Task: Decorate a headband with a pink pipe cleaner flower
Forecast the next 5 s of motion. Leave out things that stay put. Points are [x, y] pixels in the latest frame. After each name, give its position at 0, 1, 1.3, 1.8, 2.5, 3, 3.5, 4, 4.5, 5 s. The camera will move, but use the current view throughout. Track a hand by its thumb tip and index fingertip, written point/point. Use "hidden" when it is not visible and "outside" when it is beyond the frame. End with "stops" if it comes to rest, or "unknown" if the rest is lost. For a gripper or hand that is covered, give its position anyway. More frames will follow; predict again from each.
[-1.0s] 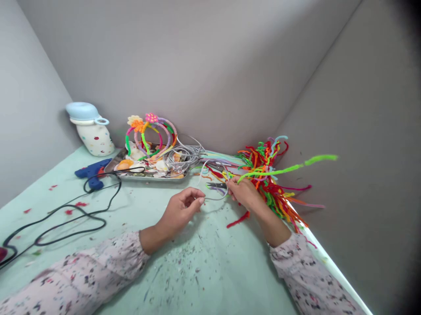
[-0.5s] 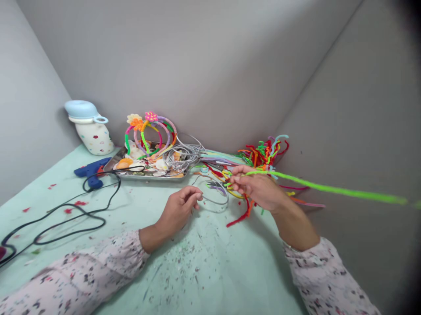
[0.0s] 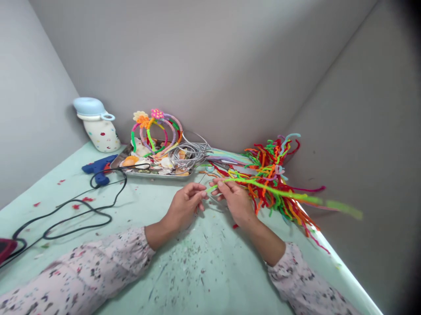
lime green pipe cleaner: [280, 192] [256, 203] [245, 209] [244, 218] [246, 218] [246, 219] [241, 227] [248, 233] [251, 233] [252, 233]
thin silver wire headband: [217, 192] [215, 183] stops
left hand: [209, 192]/[207, 191] [208, 191]/[205, 200] [208, 190]/[204, 201] [205, 191]/[204, 203] [205, 195]/[206, 200] [204, 196]/[204, 202] [202, 198]/[202, 205] [204, 198]/[205, 205] [206, 198]/[209, 202] [206, 198]/[209, 202]
right hand: [219, 181]/[213, 182] [212, 192]/[210, 186] [210, 196]/[207, 195] [211, 196]/[207, 197] [212, 196]/[207, 195] [212, 197]/[206, 196] [211, 199]/[206, 199] [213, 197]/[208, 198] stops

